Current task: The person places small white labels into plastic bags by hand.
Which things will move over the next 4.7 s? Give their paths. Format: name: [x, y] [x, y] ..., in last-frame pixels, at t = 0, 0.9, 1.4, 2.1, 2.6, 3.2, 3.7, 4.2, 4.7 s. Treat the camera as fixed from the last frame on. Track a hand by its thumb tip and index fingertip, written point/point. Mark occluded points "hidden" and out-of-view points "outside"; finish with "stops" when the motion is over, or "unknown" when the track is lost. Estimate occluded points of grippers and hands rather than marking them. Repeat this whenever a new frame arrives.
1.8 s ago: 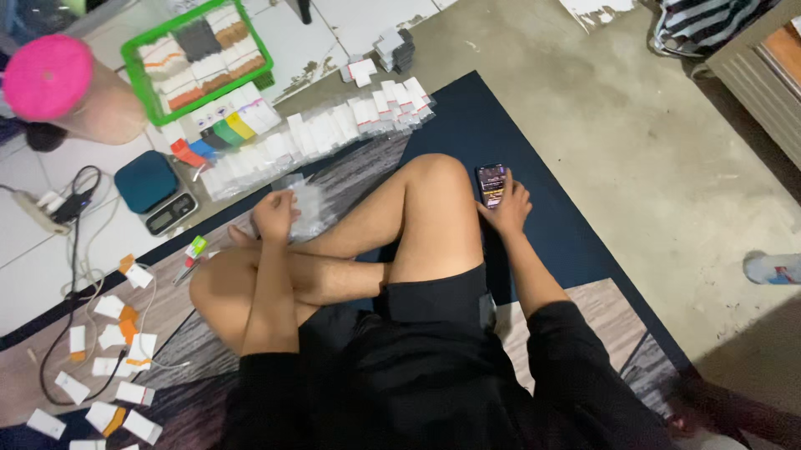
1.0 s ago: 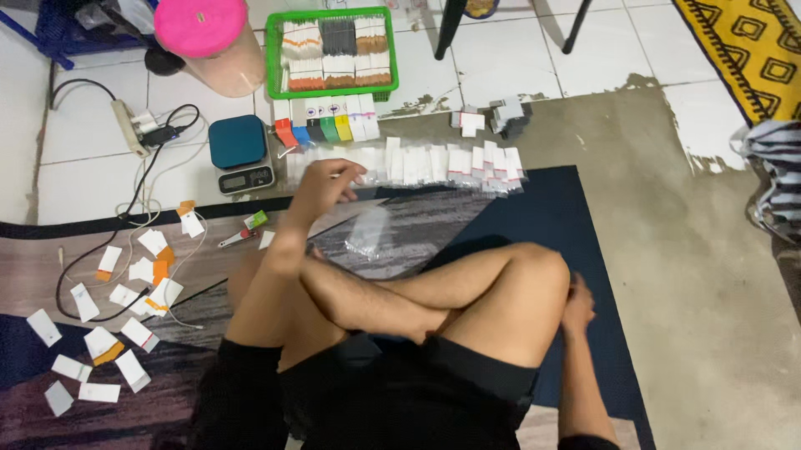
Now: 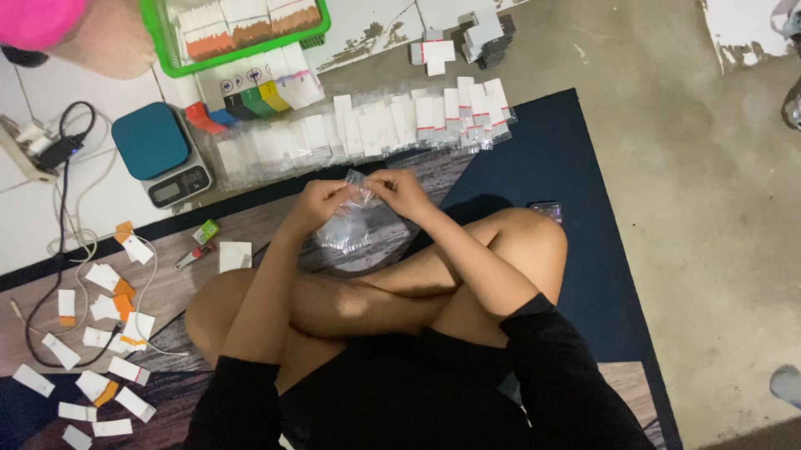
clear plastic bag: [358, 190] [342, 173] [338, 166] [343, 192] [341, 203] [351, 210] [353, 212] stops
white label with red stripe: hidden hidden [435, 48] [377, 203] [379, 204] [393, 193] [407, 195] [405, 207] [405, 199]
left hand: [351, 190]/[357, 196] [332, 168]/[330, 167] [330, 165]/[328, 165] [333, 187]/[331, 185] [331, 198]/[332, 199] [348, 205]/[346, 200] [355, 210]/[352, 205] [356, 208]/[349, 202] [361, 214]/[352, 207]
right hand: [364, 181]/[362, 185] [438, 56]/[432, 44] [436, 48]/[439, 47] [387, 203]/[386, 198] [393, 206]/[392, 199] [403, 199]/[396, 191] [415, 198]/[410, 188] [413, 205]/[405, 200] [414, 200]/[406, 193]

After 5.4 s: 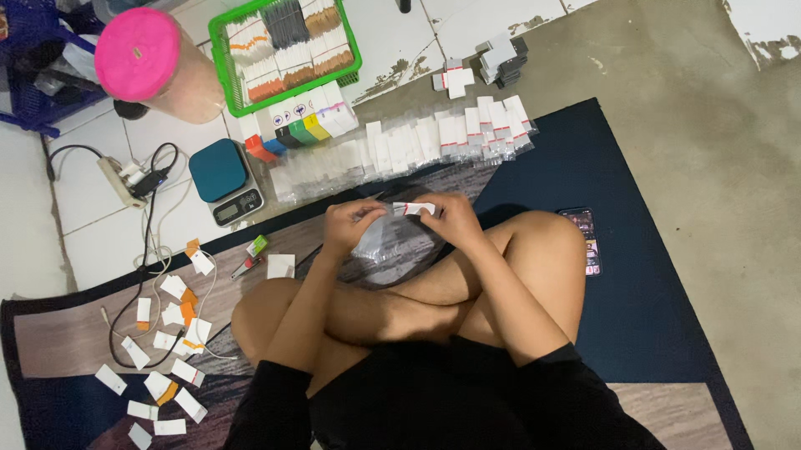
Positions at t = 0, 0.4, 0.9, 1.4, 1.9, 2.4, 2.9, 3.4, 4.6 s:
clear plastic bag: [382, 211] [384, 206] [385, 206] [388, 222] [396, 220] [386, 230] [396, 205] [403, 200] [439, 186]
white label with red stripe: [414, 209] [429, 191] [425, 201] [411, 222] [400, 216] [384, 232] [396, 211] [404, 205] [444, 189]
left hand: [386, 210]/[382, 205] [382, 208]/[383, 206] [385, 210]/[385, 206] [396, 221]/[395, 215] [389, 214]/[389, 210] [389, 213]/[388, 209] [386, 216]/[384, 212] [387, 210]/[387, 209] [406, 212]/[406, 201]
right hand: [421, 208]/[411, 198] [440, 195]/[436, 184] [433, 202]/[427, 192] [418, 217]/[410, 210] [417, 208]/[413, 199] [398, 210]/[396, 212] [409, 201]/[415, 181] [421, 190]/[418, 188] [434, 187]/[438, 186]

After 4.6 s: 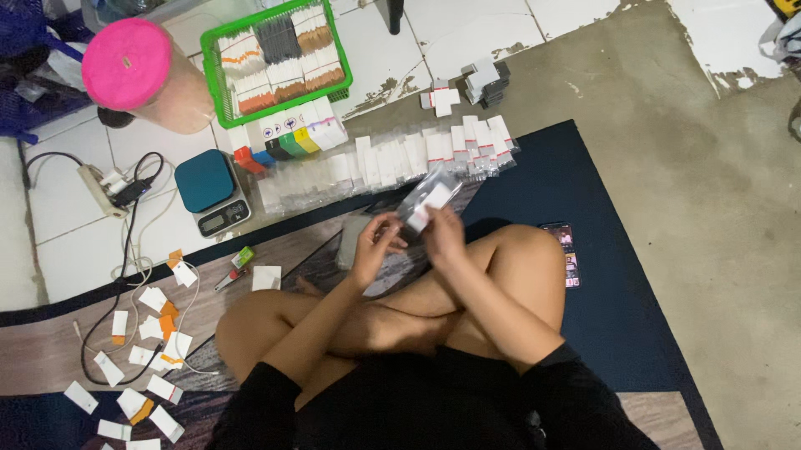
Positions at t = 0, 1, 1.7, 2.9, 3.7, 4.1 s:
clear plastic bag: [428, 200] [480, 133] hidden hidden hidden hidden
white label with red stripe: [433, 202] [478, 132] hidden hidden hidden hidden
clear plastic bag: hidden hidden [339, 217] [386, 232] [391, 228] [371, 208]
left hand: [396, 225]/[396, 214] [355, 229]/[341, 227] [326, 226]/[318, 229] [397, 242]/[392, 242] [392, 219]/[390, 218] [368, 186]/[374, 190]
right hand: [423, 201]/[428, 200] [475, 135]/[478, 121] [441, 172]/[438, 163] [405, 214]/[398, 212] [398, 209]/[398, 206] [443, 170]/[436, 169]

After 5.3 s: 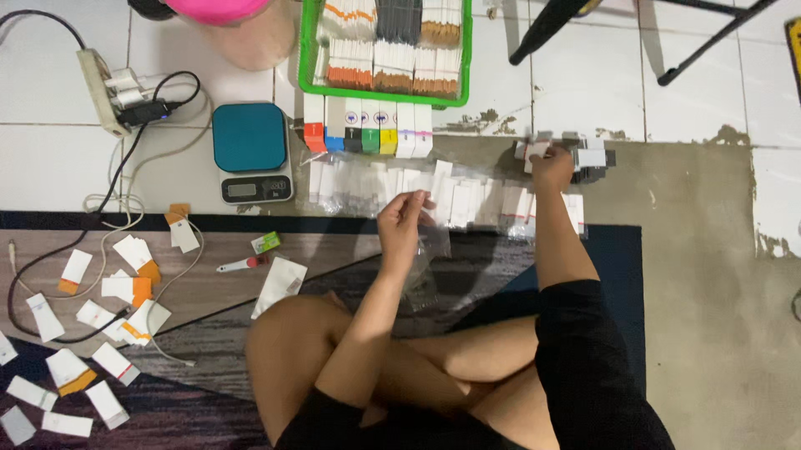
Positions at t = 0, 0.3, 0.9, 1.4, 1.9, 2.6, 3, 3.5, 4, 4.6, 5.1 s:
clear plastic bag: [428, 215] [426, 224] [396, 280] [414, 278] [433, 294] [438, 307] [438, 305] [436, 312] [438, 287] [422, 292] [443, 282]
white label with red stripe: [539, 151] [499, 229] [465, 264] [469, 259] [492, 270] [475, 283] [478, 296] [465, 314] [444, 283] [419, 296] [445, 286]
left hand: [420, 193]/[427, 196] [414, 197]/[422, 197] [399, 251]/[395, 247] [413, 268]/[413, 263] [423, 286]/[428, 281] [435, 300]/[441, 293] [435, 300]/[443, 293] [440, 307]/[440, 296] [430, 287]/[429, 275] [424, 279]/[423, 271] [440, 298]/[435, 288]
right hand: [533, 158]/[548, 152] [503, 239]/[503, 229] [481, 270]/[480, 261] [484, 266]/[482, 260] [501, 278]/[498, 271] [486, 289]/[486, 282] [488, 301]/[486, 295] [474, 312]/[468, 306] [466, 278]/[469, 266] [429, 298]/[442, 264] [441, 290]/[442, 282]

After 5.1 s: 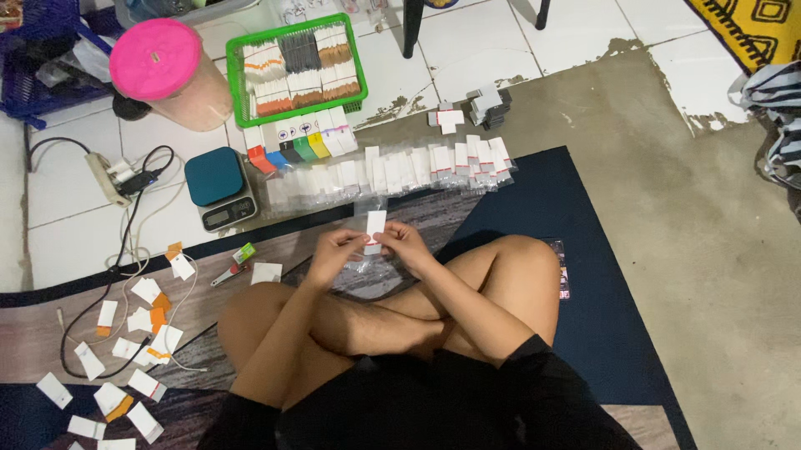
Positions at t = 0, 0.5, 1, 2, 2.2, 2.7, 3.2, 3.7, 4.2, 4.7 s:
clear plastic bag: [372, 228] [470, 148] [472, 153] hidden hidden hidden hidden hidden hidden hidden
white label with red stripe: [374, 230] [470, 144] [471, 149] hidden hidden hidden hidden hidden hidden hidden
clear plastic bag: hidden hidden hidden [379, 228] [374, 221] [382, 195] [388, 188] [367, 202] [355, 213] [365, 206]
white label with red stripe: hidden hidden hidden hidden hidden hidden [446, 118] [411, 205] [415, 220] [411, 181]
left hand: [369, 238]/[367, 235] [358, 224]/[352, 228] [333, 236]/[329, 241] [377, 218]/[377, 220] [369, 206]/[375, 206] [375, 192]/[377, 195] [381, 191]/[382, 190] [366, 189]/[367, 189] [351, 198]/[355, 198] [354, 199]/[360, 195]
right hand: [373, 235]/[373, 229] [473, 147]/[479, 138] [470, 165]/[477, 159] [384, 210]/[388, 222] [382, 206]/[382, 205] [444, 119]/[441, 111] [451, 116]/[452, 112] [419, 204]/[418, 199] [431, 222]/[430, 217] [424, 189]/[424, 182]

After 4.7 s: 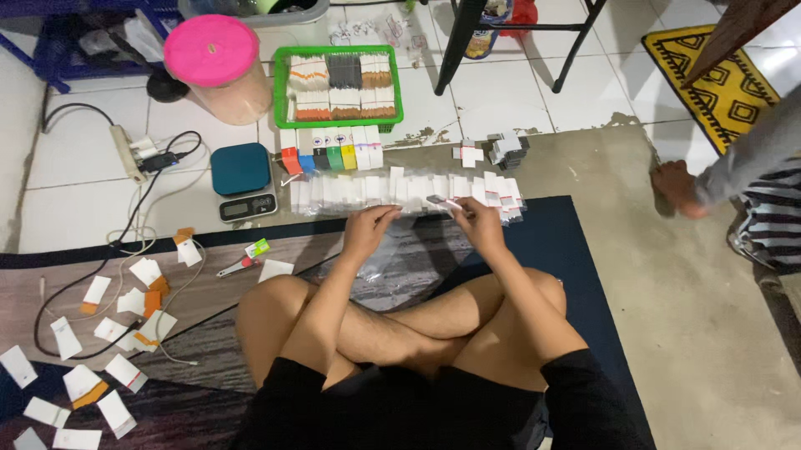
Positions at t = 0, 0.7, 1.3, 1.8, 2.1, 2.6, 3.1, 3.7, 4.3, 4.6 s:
clear plastic bag: [403, 217] [414, 224] [418, 224] [402, 241] [414, 236] [482, 207] [477, 199] hidden hidden hidden
white label with red stripe: [443, 202] [439, 217] [421, 220] [402, 242] [415, 236] [482, 204] [477, 194] hidden hidden hidden
clear plastic bag: hidden hidden hidden hidden hidden hidden [361, 238] [404, 243] [403, 243] [406, 233]
left hand: [395, 209]/[400, 206] [404, 218]/[410, 214] [409, 223]/[410, 218] [407, 222]/[406, 216] [402, 219]/[396, 210] [355, 249]/[344, 244] [348, 239]/[344, 247] [399, 237]/[408, 236] [402, 228]/[406, 235] [405, 221]/[403, 221]
right hand: [455, 211]/[456, 205] [451, 219]/[448, 215] [437, 210]/[439, 204] [413, 236]/[425, 210] [414, 234]/[417, 235] [474, 207]/[483, 201] [467, 209]/[467, 202] [414, 232]/[412, 228] [410, 227]/[409, 231] [413, 223]/[413, 224]

